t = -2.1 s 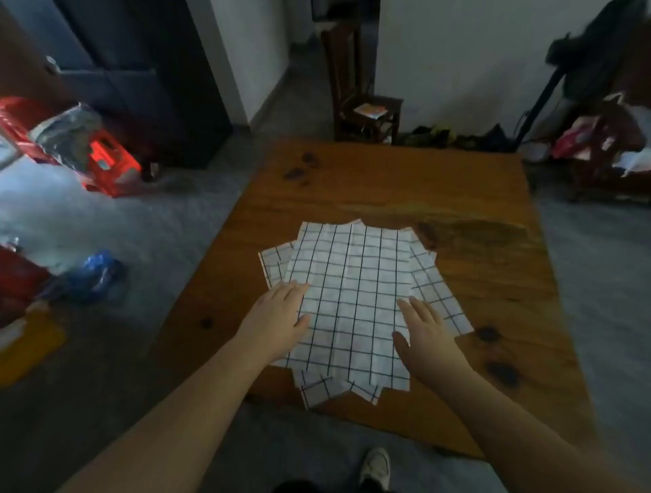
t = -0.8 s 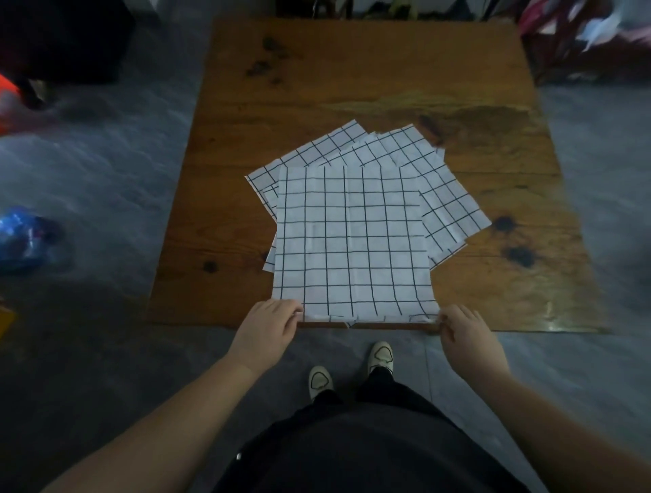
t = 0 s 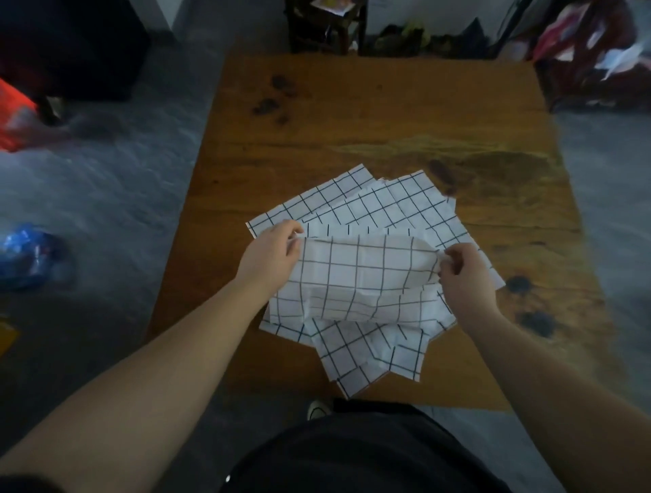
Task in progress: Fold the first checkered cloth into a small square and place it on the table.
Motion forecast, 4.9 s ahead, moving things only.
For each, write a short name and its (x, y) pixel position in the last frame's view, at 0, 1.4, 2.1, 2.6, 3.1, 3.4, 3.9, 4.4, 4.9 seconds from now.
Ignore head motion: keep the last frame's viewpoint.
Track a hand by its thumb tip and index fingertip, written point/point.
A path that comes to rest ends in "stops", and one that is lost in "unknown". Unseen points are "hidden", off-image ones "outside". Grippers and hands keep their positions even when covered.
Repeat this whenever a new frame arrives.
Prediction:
white checkered cloth: (366, 276) (354, 265) (345, 266) stops
left hand: (298, 238)/(301, 227) (292, 299)/(282, 288) (276, 305)/(270, 282) (334, 349)/(332, 313) (332, 344)/(333, 309) (302, 345)/(298, 312) (339, 344)/(336, 307) (290, 345)/(287, 312) (329, 317)/(335, 302)
right hand: (447, 255)/(445, 251) (382, 327)/(371, 304) (380, 333)/(369, 305) (364, 344)/(358, 311) (359, 344)/(355, 311) (400, 339)/(402, 307) (354, 344)/(350, 311) (403, 338)/(405, 308) (360, 318)/(357, 313)

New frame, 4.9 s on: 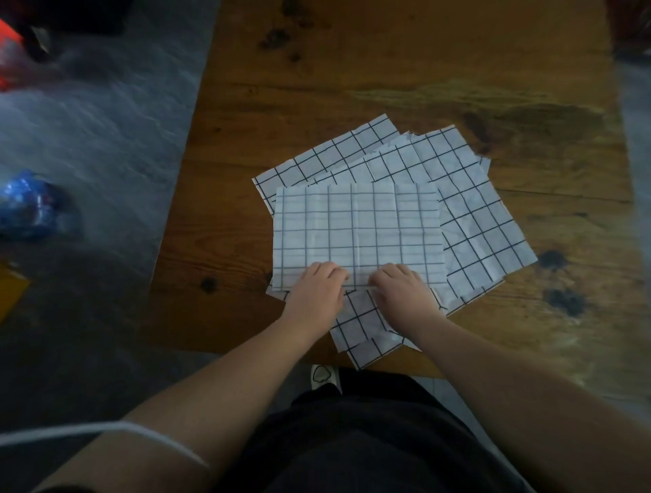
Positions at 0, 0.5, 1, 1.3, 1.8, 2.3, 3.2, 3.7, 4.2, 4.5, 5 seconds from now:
white checkered cloth: (358, 234) (357, 234) (354, 235) (352, 238) (366, 274) (318, 439) hidden hidden hidden hidden hidden
left hand: (342, 286)/(348, 271) (349, 286)/(349, 278) (345, 281)/(344, 281) (340, 287)/(344, 269) (339, 278)/(338, 273) (318, 305)/(310, 321) unknown
right hand: (375, 289)/(372, 283) (377, 286)/(373, 285) (403, 291)/(387, 277) (395, 281)/(390, 285) (403, 250)/(396, 244) (408, 403)/(410, 330) unknown

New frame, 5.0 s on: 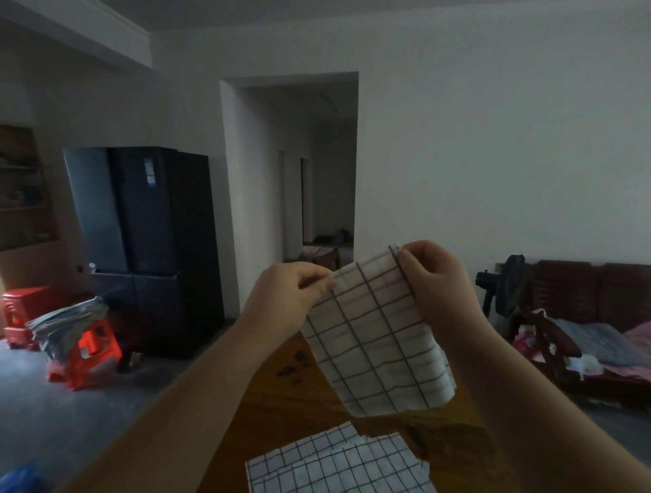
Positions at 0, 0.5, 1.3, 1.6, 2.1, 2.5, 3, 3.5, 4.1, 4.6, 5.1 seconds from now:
white checkered cloth: (377, 337) (340, 338) (362, 358) (339, 323) (309, 303) (343, 338) (331, 331) (312, 301) (320, 333) (355, 387) (357, 380)
left hand: (331, 280)/(338, 272) (308, 276)/(312, 275) (354, 254)/(357, 259) (330, 229)/(332, 235) (295, 221)/(300, 225) (354, 255)/(358, 260) (336, 242)/(339, 246) (304, 224)/(310, 229) (318, 243)/(323, 247) (330, 274)/(326, 259) (362, 315)/(368, 309)
right hand: (400, 249)/(394, 255) (373, 258)/(359, 267) (365, 269)/(356, 276) (391, 281)/(386, 289) (416, 299)/(410, 308) (359, 268)/(356, 273) (375, 287)/(370, 297) (408, 309)/(402, 316) (365, 297)/(359, 303) (362, 301)/(352, 306) (366, 317)/(365, 312)

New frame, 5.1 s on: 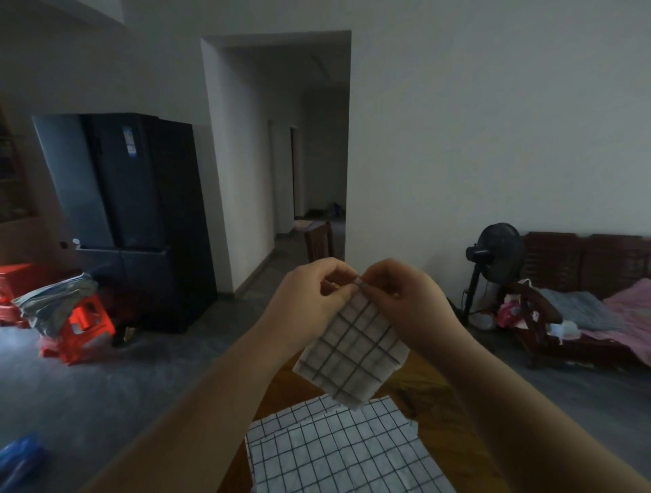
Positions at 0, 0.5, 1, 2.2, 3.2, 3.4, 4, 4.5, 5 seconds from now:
white checkered cloth: (352, 348) (352, 334) (359, 330) (366, 346) (347, 341) (342, 348) (365, 329) (377, 300) (358, 332)
left hand: (357, 283)/(363, 277) (344, 267)/(349, 264) (339, 263)/(342, 253) (363, 275)/(369, 281) (343, 275)/(348, 277) (356, 283)/(359, 288) (347, 292)/(351, 295) (305, 289)/(313, 291) (365, 278)/(370, 274)
right hand: (361, 285)/(360, 280) (372, 286)/(377, 263) (386, 272)/(383, 273) (377, 281)/(377, 283) (378, 291)/(377, 296) (365, 286)/(362, 281) (393, 255)/(388, 263) (419, 239)/(411, 252) (377, 264)/(375, 272)

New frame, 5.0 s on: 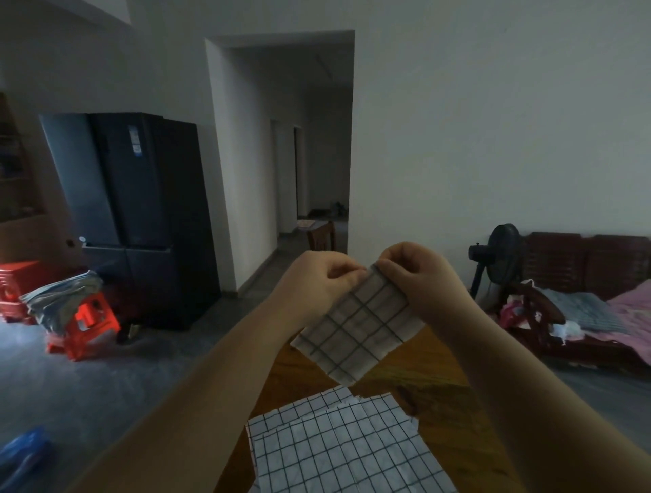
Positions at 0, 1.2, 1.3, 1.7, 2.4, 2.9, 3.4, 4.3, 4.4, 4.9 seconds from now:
white checkered cloth: (358, 325) (369, 310) (369, 307) (355, 309) (372, 324) (376, 316) (379, 316) (372, 307) (367, 306) (375, 306)
left hand: (365, 272)/(371, 269) (355, 282)/(352, 283) (352, 277)/(350, 278) (340, 262)/(347, 261) (357, 278)/(360, 281) (352, 286)/(355, 283) (348, 288)/(352, 281) (346, 288)/(350, 275) (355, 286)/(358, 276) (358, 282)/(360, 275)
right hand: (378, 259)/(375, 267) (393, 250)/(390, 252) (387, 256)/(386, 257) (373, 266)/(371, 267) (369, 281)/(371, 287) (375, 275)/(375, 275) (381, 268)/(378, 269) (380, 273)/(379, 272) (382, 273)/(379, 271) (381, 268)/(374, 268)

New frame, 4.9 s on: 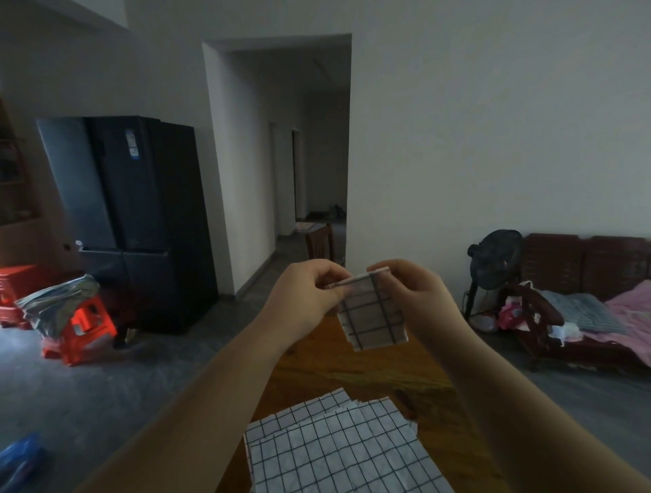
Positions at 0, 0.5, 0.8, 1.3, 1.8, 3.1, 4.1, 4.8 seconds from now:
white checkered cloth: (370, 310) (372, 320) (370, 323) (362, 335) (352, 322) (293, 350) outside outside
left hand: (353, 286)/(355, 279) (351, 279)/(355, 278) (349, 280)/(355, 280) (363, 280)/(366, 272) (345, 261)/(347, 268) (269, 304)/(279, 302) outside outside
right hand: (377, 272)/(369, 272) (381, 271)/(367, 275) (385, 268)/(367, 276) (357, 285)/(353, 298) (369, 289)/(365, 301) (334, 333)/(334, 340) outside outside

